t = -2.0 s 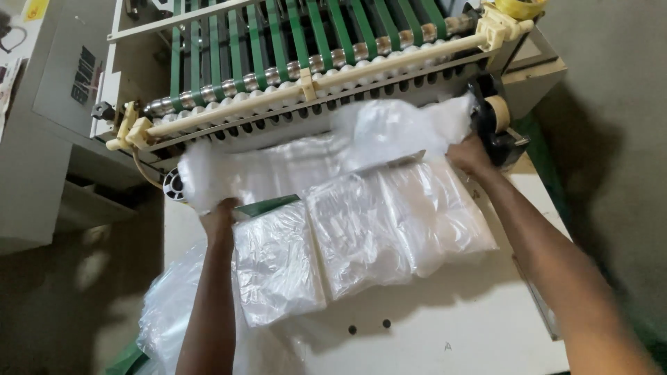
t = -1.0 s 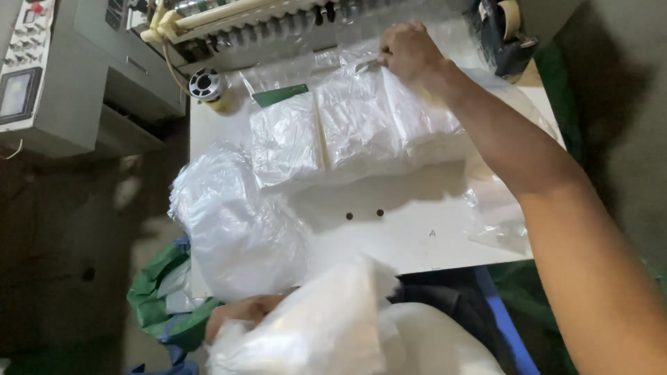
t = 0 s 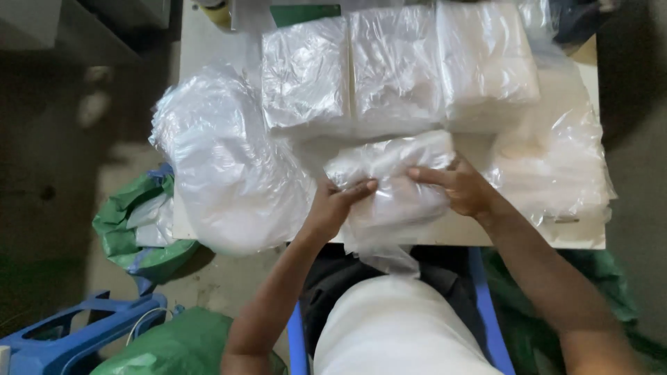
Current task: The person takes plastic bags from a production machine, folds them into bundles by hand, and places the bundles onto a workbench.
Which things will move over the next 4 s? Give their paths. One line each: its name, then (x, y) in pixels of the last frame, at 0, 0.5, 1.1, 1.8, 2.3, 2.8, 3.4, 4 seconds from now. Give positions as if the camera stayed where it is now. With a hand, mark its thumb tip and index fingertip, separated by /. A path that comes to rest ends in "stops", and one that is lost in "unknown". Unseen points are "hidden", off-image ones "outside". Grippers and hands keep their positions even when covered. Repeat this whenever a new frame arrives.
bundle of translucent plastic bags: (394, 185) (389, 220) (393, 178) (395, 210) (449, 197) (423, 213) (397, 222) (424, 185)
single clear plastic bag: hidden hidden hidden hidden (335, 180) (371, 199) (368, 196) (391, 176)
left hand: (380, 187)/(378, 179) (363, 220)/(365, 216) (359, 179)/(342, 176) (252, 190)/(235, 191) (342, 172)/(355, 162) (356, 196)/(368, 186) (374, 200)/(362, 199) (389, 217)/(388, 214)
right hand: (413, 177)/(413, 162) (415, 236)/(409, 214) (396, 199)/(394, 183) (404, 213)/(401, 204) (464, 207)/(474, 189) (428, 247)/(422, 223) (421, 223)/(419, 206) (439, 195)/(440, 182)

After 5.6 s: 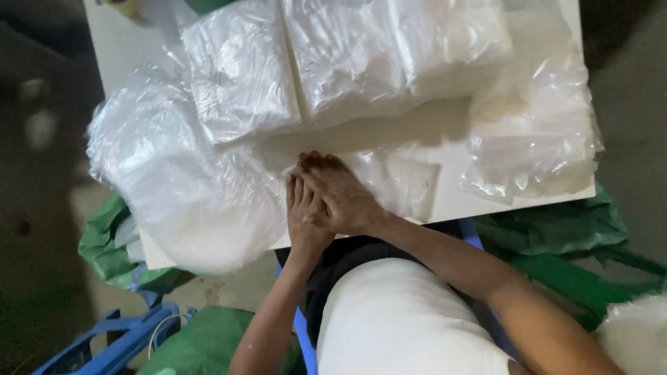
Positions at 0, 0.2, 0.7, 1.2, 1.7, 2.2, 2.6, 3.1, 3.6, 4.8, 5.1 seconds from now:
bundle of translucent plastic bags: (360, 190) (358, 197) (342, 191) (342, 191) (342, 191) (342, 191) (342, 191) hidden hidden hidden hidden
bundle of translucent plastic bags: (532, 125) (532, 125) (532, 125) (591, 106) (402, 270) (402, 298) (380, 250) (361, 194) (377, 186) (388, 199) (393, 205)
single clear plastic bag: (386, 187) (373, 195) (367, 190) (367, 190) (367, 190) (367, 190) (367, 190) hidden hidden hidden hidden
left hand: (331, 188)/(312, 162) (331, 197)/(318, 170) (305, 215)/(302, 204) (484, 230)/(430, 147) (380, 289)/(395, 292) (393, 279)/(397, 245) (317, 226)/(372, 229) (331, 208)/(291, 189) (357, 195)/(345, 167) (208, 220)/(201, 226) (232, 210)/(238, 216)
right hand: (325, 200)/(328, 154) (374, 187)/(380, 144) (576, 38)/(575, 39) (548, 202)/(550, 194) (479, 341)/(434, 274) (420, 313)/(369, 296) (397, 253)/(400, 223) (379, 202)/(397, 166) (322, 215)/(319, 170) (403, 237)/(387, 207) (411, 235)/(399, 211)

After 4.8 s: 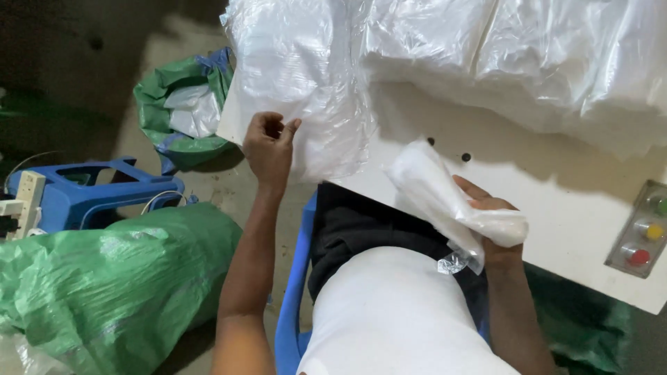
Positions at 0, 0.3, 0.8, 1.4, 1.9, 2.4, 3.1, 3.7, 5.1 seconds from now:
bundle of translucent plastic bags: (450, 203) (457, 210) (554, 244) (476, 224) (455, 207) (504, 196) (477, 197) (458, 189) (486, 190)
single clear plastic bag: hidden (333, 134) (440, 185) (439, 193) (436, 178) (462, 168) (455, 171) (443, 168) (508, 198)
left hand: (297, 122)/(287, 124) (340, 122)/(338, 131) (409, 153)/(445, 171) (423, 176)/(414, 170) (423, 185)/(424, 157) (442, 194)/(466, 165) (430, 185)/(429, 180) (507, 231)/(504, 230) (453, 186)/(460, 159)
right hand: (462, 240)/(461, 206) (467, 243)/(468, 216) (561, 293)/(575, 258) (467, 244)/(493, 221) (469, 235)/(476, 205) (487, 232)/(501, 203) (488, 228)/(484, 212) (460, 225)/(469, 208) (409, 179)/(434, 136)

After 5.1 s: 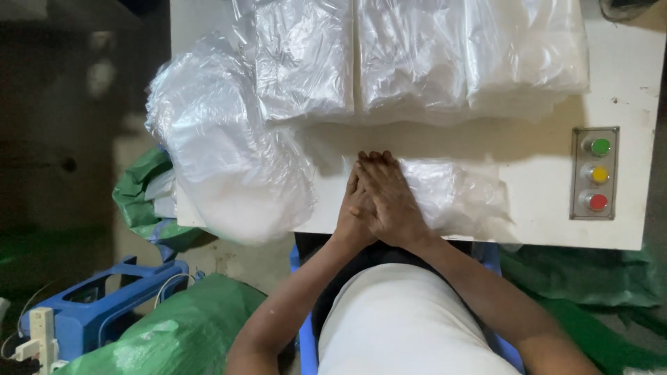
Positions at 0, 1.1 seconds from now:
bundle of translucent plastic bags: (422, 195) (427, 220)
single clear plastic bag: (443, 196) (427, 206)
left hand: (396, 199)/(394, 172) (420, 182)/(410, 155)
right hand: (347, 212)/(355, 165) (431, 170)/(435, 157)

